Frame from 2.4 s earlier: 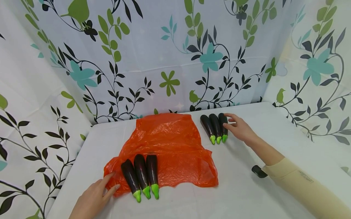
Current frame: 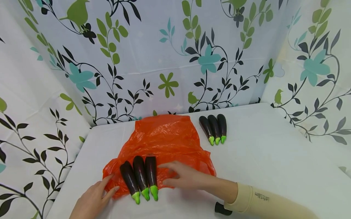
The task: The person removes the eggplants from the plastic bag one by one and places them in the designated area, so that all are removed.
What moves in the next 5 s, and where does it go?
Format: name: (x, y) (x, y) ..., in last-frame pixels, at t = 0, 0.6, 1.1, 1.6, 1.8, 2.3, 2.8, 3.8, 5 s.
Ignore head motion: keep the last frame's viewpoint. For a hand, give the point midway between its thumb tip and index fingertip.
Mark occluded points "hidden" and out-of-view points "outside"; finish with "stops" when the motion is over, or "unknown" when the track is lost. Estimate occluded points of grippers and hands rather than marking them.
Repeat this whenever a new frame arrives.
dark purple eggplant with green stem: (152, 176) (152, 176) (152, 176) (152, 177) (152, 177) (153, 177) (163, 173) (174, 173) (207, 129)
right hand: (157, 174) (151, 180) (149, 181) (148, 183) (147, 183) (147, 183) (158, 176) (175, 183) (207, 138)

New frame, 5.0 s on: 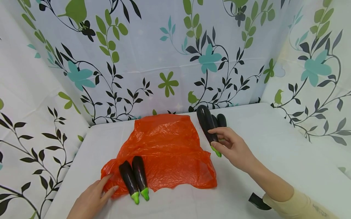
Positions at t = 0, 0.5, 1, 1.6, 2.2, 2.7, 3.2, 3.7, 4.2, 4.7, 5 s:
dark purple eggplant with green stem: (208, 129) (217, 124) (227, 123) (234, 127) stops
right hand: (208, 138) (214, 129) (222, 126) (228, 127) (227, 128) (227, 128) (226, 126) (214, 135) (207, 144) (202, 148) (198, 153)

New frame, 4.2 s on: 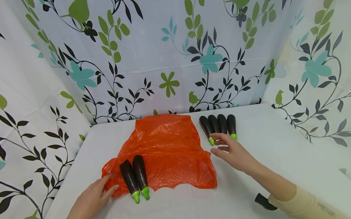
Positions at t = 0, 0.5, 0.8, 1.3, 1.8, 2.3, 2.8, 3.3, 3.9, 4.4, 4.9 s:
right hand: (207, 143) (203, 147) (199, 152) (190, 162) (170, 171) (154, 178) (145, 180) (140, 183) (137, 186) stops

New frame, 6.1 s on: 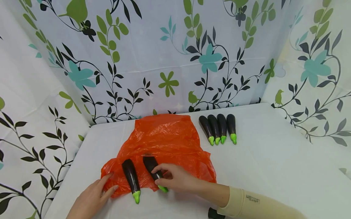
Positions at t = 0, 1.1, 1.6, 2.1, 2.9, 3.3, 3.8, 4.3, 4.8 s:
dark purple eggplant with green stem: (155, 172) (176, 181) (197, 163) (214, 150) (224, 154) (224, 159) (223, 160) stops
right hand: (151, 177) (180, 190) (200, 171) (216, 157) (221, 157) (219, 162) stops

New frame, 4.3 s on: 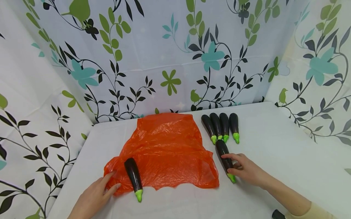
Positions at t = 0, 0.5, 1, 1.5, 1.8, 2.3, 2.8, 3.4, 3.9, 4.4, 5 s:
right hand: (221, 165) (221, 162) (229, 144) (235, 128) (230, 129) (213, 143) (197, 156) (175, 168) (159, 170) (144, 177) (134, 183)

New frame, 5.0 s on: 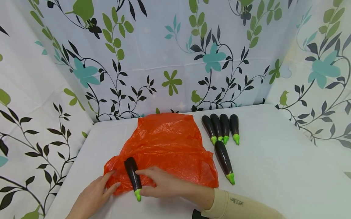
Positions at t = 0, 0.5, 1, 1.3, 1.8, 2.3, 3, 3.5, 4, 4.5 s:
dark purple eggplant with green stem: (133, 178) (133, 178) (134, 178) (133, 178) (133, 178) (133, 178) (142, 175) (149, 178) (158, 181) (164, 184)
right hand: (134, 183) (131, 189) (129, 190) (128, 190) (129, 190) (129, 189) (138, 184) (147, 186) (159, 190) (169, 193)

